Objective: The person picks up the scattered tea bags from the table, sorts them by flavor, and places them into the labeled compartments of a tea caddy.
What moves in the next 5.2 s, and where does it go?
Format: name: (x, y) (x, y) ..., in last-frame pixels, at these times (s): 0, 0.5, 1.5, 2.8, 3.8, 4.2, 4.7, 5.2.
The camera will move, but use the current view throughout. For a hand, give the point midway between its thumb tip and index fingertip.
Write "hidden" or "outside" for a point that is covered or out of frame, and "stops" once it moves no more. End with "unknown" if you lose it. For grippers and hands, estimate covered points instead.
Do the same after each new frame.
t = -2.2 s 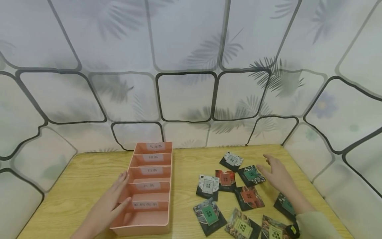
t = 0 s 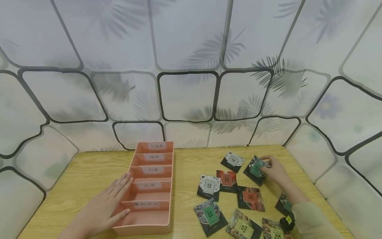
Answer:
dark green tea bag: (257, 170) (247, 162) (192, 170) (156, 203) (156, 207) stops
right hand: (260, 163) (248, 154) (194, 160) (156, 198) (164, 189) (183, 171) (221, 155) (257, 156)

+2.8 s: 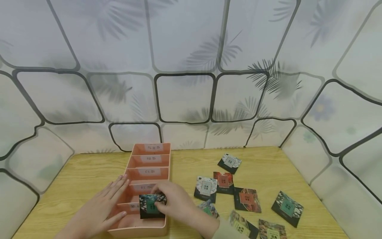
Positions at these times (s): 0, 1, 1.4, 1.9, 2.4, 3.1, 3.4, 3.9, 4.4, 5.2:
right hand: (153, 200) (160, 191) (180, 173) (218, 156) (253, 157) (291, 175) (294, 182) (293, 189) (290, 195) (287, 199)

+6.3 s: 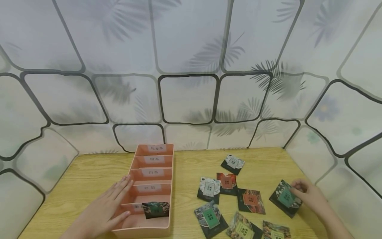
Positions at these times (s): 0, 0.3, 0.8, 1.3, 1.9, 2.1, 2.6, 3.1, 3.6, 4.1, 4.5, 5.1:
dark green tea bag: (286, 198) (280, 189) (260, 180) (234, 180) (207, 186) (198, 189) (172, 202) (157, 211) (152, 211) (154, 210) stops
right hand: (289, 186) (283, 178) (262, 170) (238, 169) (208, 174) (198, 177) (171, 189) (158, 199) (152, 201) (154, 203) stops

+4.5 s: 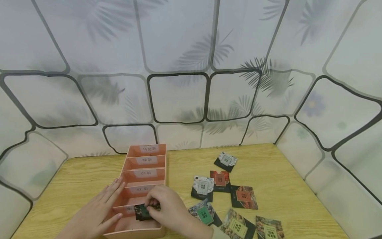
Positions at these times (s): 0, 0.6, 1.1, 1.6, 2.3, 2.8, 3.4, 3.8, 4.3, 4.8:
right hand: (147, 207) (147, 206) (159, 189) (180, 169) (214, 161) (227, 162) (227, 170) (226, 171) (222, 176) (221, 178)

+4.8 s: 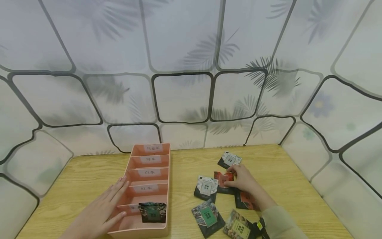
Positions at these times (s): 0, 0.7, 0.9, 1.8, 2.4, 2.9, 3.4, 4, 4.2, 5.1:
red tea bag: (224, 182) (224, 181) (224, 180) (218, 166) (196, 165) (171, 173) (154, 180) (155, 185) (155, 186) (156, 190)
right hand: (225, 178) (227, 176) (227, 174) (222, 158) (201, 157) (176, 162) (159, 171) (160, 180) stops

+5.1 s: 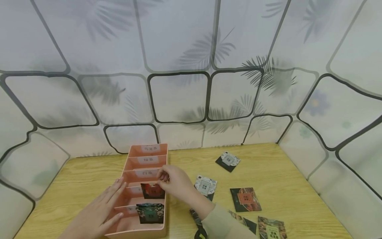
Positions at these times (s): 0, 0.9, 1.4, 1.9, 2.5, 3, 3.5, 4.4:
right hand: (158, 181) (197, 154) (225, 152) (240, 163) (246, 177) (246, 187) (248, 194) (250, 191)

